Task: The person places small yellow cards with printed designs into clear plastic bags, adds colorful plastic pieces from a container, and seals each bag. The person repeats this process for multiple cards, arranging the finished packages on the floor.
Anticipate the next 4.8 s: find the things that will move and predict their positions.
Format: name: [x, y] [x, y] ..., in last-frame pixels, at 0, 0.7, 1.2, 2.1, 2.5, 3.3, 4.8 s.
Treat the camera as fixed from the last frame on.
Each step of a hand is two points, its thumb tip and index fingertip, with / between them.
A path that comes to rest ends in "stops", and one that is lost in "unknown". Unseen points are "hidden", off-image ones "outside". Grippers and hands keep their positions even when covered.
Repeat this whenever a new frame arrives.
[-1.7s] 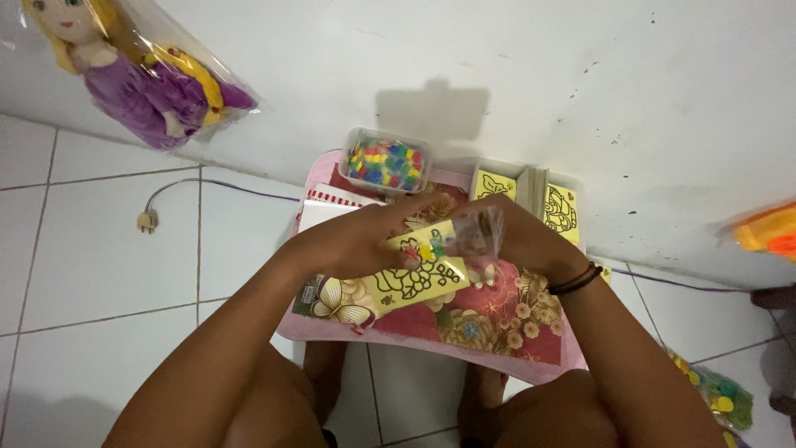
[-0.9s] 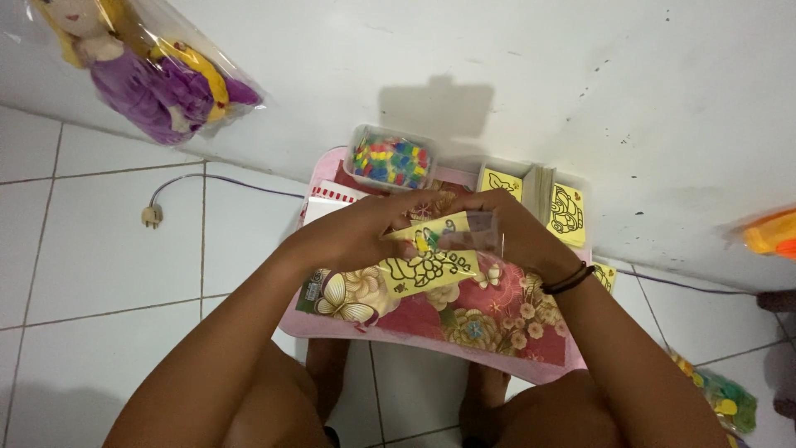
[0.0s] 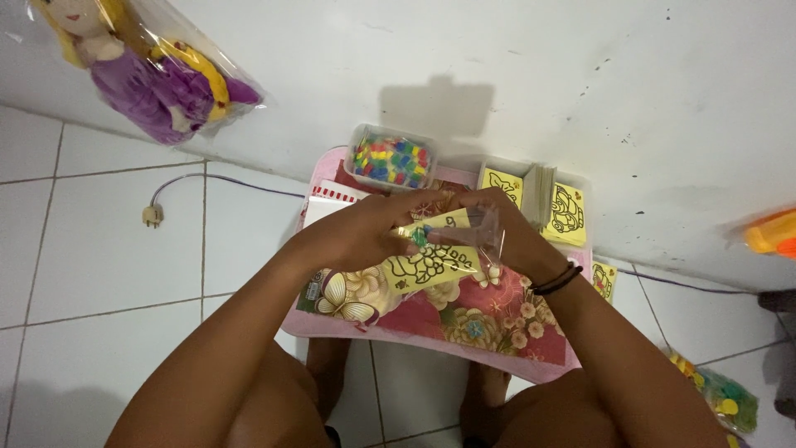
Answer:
clear bag with yellow flower card and colorful pieces: [430, 251] [428, 250] [395, 212] [398, 220] [401, 220] [404, 221] [431, 232]
left hand: [414, 247]/[451, 194] [407, 243]/[445, 193] [369, 216]/[395, 169] [374, 224]/[400, 182] [376, 224]/[402, 181] [380, 224]/[408, 178] [406, 231]/[441, 186]
right hand: [416, 244]/[425, 226] [413, 248]/[416, 222] [475, 181]/[471, 190] [458, 213]/[459, 193] [462, 210]/[465, 193] [480, 200]/[477, 193] [488, 214]/[480, 204]

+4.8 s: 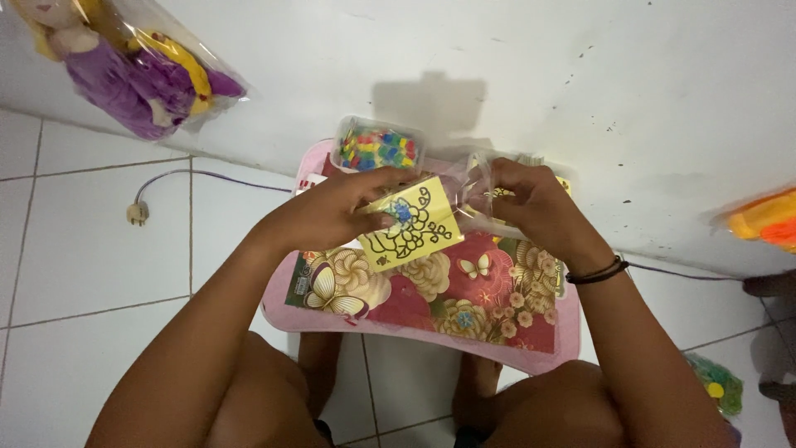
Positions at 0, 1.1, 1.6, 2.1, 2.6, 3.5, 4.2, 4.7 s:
clear bag with yellow flower card and colorful pieces: [415, 223] [421, 219] [424, 208] [418, 217] [419, 223] [419, 222] [418, 223] [412, 188]
left hand: [389, 221]/[424, 176] [399, 208]/[432, 157] [422, 232]/[430, 196] [416, 236]/[427, 200] [415, 242]/[439, 186] [413, 247]/[441, 189] [412, 243]/[439, 172] [410, 220]/[414, 135]
right hand: [473, 204]/[465, 194] [456, 204]/[455, 193] [461, 194]/[457, 192] [461, 208]/[450, 208] [451, 225]/[444, 222] [439, 239]/[445, 235] [427, 214]/[429, 222] [517, 153]/[488, 153]

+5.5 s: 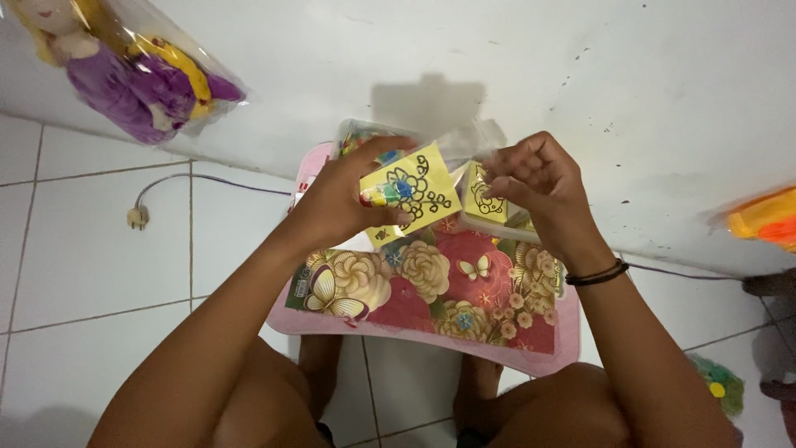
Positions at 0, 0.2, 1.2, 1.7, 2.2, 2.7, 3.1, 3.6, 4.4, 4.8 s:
clear bag with yellow flower card and colorful pieces: [410, 193] [411, 194] [436, 217] [432, 227] [437, 229] [440, 225] [436, 221] [445, 205] [437, 198] [441, 211]
left hand: [407, 224]/[416, 144] [406, 221]/[416, 141] [403, 187]/[412, 164] [391, 182]/[394, 169] [385, 166]/[386, 149] [400, 181]/[416, 165] [403, 177]/[404, 157] [409, 178]/[417, 148] [404, 186]/[415, 157] [406, 193]/[412, 181]
right hand: [494, 184]/[510, 167] [485, 187]/[504, 144] [470, 190]/[465, 185] [466, 200]/[460, 198] [470, 200]/[466, 193] [474, 193]/[474, 194] [473, 194]/[470, 194] [486, 178]/[482, 177] [473, 185]/[475, 171] [471, 184]/[469, 174]

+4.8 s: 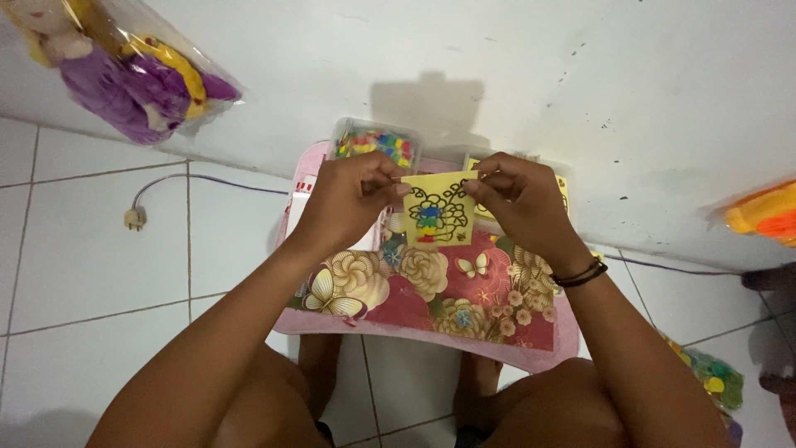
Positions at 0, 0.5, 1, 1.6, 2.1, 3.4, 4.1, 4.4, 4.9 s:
clear bag with yellow flower card and colorful pieces: [438, 209] [432, 215] [435, 213] [431, 221] [446, 233] [600, 229] [626, 297] [607, 320] [595, 314]
left hand: [402, 191]/[409, 179] [393, 188]/[396, 174] [397, 209]/[400, 175] [400, 206]/[403, 176] [414, 220]/[420, 192] [519, 296]/[532, 248] [591, 302]/[609, 290] [608, 299]/[623, 294] [612, 294]/[624, 291]
right hand: [468, 181]/[466, 171] [463, 200]/[460, 144] [467, 197]/[461, 147] [472, 212]/[471, 219] [485, 227]/[489, 225] [632, 227]/[626, 228] [642, 305]/[641, 308] [620, 321]/[618, 322] [595, 321]/[612, 311]

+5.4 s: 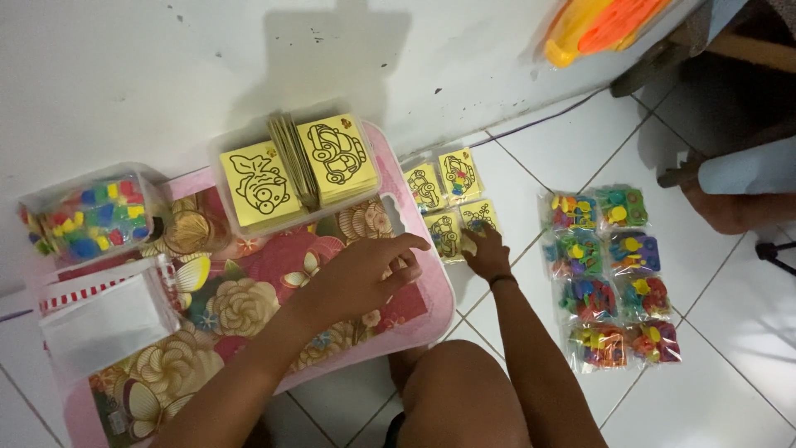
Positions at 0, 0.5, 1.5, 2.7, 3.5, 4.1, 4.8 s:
left hand: [413, 269]/[430, 249] [409, 273]/[424, 260] [403, 283]/[411, 278] [73, 375]/[109, 341] [26, 438]/[89, 384] [63, 415]/[107, 379] [70, 419]/[108, 381]
right hand: [464, 252]/[463, 230] [446, 255]/[449, 231] [450, 247]/[459, 220] [189, 341]/[187, 312] [209, 296]/[216, 293] [193, 299]/[192, 283] [176, 319]/[168, 293]

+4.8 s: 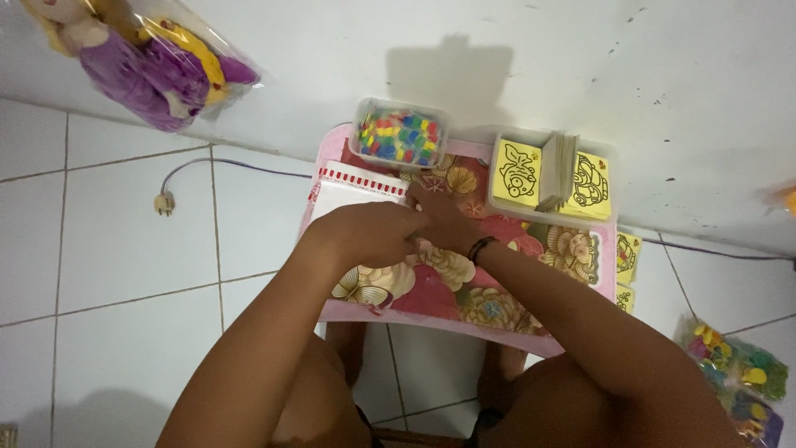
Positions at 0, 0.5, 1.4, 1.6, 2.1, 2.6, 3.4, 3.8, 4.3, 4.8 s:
empty clear plastic bag: [354, 197] [367, 197] [453, 207] [478, 208] [480, 209] [478, 214] [471, 199] [471, 203] [478, 201] [470, 205]
yellow card with fish drawing: [516, 173] [516, 173] [516, 173] [516, 173] [516, 173] [516, 173] [516, 173] [516, 173] [519, 170] [554, 151]
left hand: [412, 247]/[420, 239] [417, 243]/[422, 236] [469, 231]/[463, 193] [465, 220]/[472, 214] [488, 215]/[485, 205] [478, 235]/[490, 218] [453, 221]/[455, 214] [456, 220]/[459, 215] [469, 223]/[465, 218] [458, 217]/[458, 210]
right hand: [405, 229]/[412, 209] [413, 210]/[419, 197] [487, 187]/[493, 186] [519, 172]/[511, 183] [534, 210]/[510, 200] [544, 195]/[550, 189] [515, 202]/[517, 181] [519, 198]/[516, 188] [523, 190]/[523, 198] [560, 145]/[574, 119]

